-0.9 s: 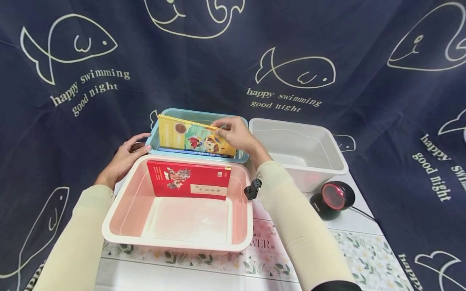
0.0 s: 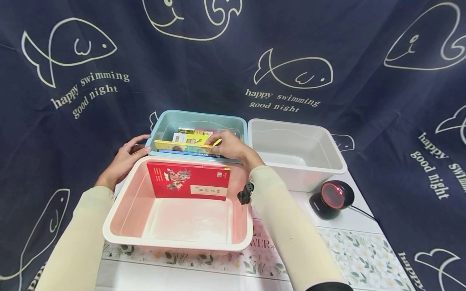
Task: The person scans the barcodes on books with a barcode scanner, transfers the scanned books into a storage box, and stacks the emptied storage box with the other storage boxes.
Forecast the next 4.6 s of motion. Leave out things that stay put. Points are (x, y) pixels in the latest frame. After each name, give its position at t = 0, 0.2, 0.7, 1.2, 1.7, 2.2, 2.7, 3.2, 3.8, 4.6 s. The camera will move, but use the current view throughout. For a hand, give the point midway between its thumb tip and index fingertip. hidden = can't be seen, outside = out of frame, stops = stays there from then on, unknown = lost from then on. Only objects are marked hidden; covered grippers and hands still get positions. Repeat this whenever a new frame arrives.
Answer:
yellow picture book: (189, 148) (191, 148) (201, 146) stops
red book: (189, 181) (189, 181) (189, 181) (189, 181) (188, 181) (188, 181) (186, 186) (186, 184) (191, 172) (253, 128)
right hand: (210, 149) (213, 143) (229, 152) (228, 166) (225, 169) (223, 172) (212, 176) (208, 178) (218, 163) (294, 126)

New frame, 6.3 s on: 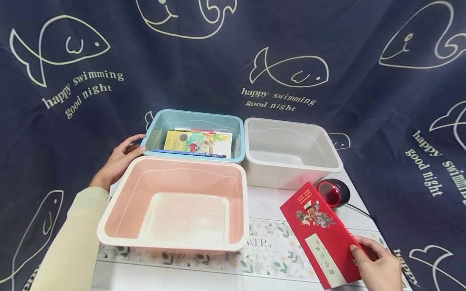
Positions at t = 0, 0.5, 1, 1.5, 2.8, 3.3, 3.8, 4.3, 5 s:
red book: (325, 234) (317, 212) (307, 158) (262, 124) (188, 148) (189, 148) (191, 141) stops
pink plastic storage box: (177, 206) (177, 206) (177, 206) (177, 206) (177, 206) (177, 206) (177, 206) (177, 206) (187, 203)
left hand: (149, 141) (148, 142) (148, 142) (148, 142) (148, 142) (147, 142) (129, 160) (118, 199) (118, 202)
right hand: (361, 243) (359, 221) (352, 161) (303, 116) (211, 141) (213, 146) (238, 150) (249, 204) (265, 203)

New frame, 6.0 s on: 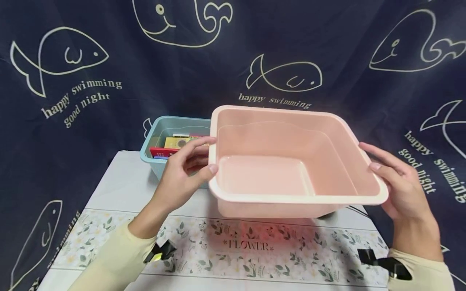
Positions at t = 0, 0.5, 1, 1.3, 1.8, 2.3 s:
pink plastic storage box: (291, 162) (308, 140) (309, 129) (306, 126) (297, 134) (292, 142)
left hand: (219, 153) (251, 124) (260, 105) (258, 104) (256, 118) (254, 133)
right hand: (372, 155) (381, 130) (372, 113) (365, 111) (350, 125) (340, 138)

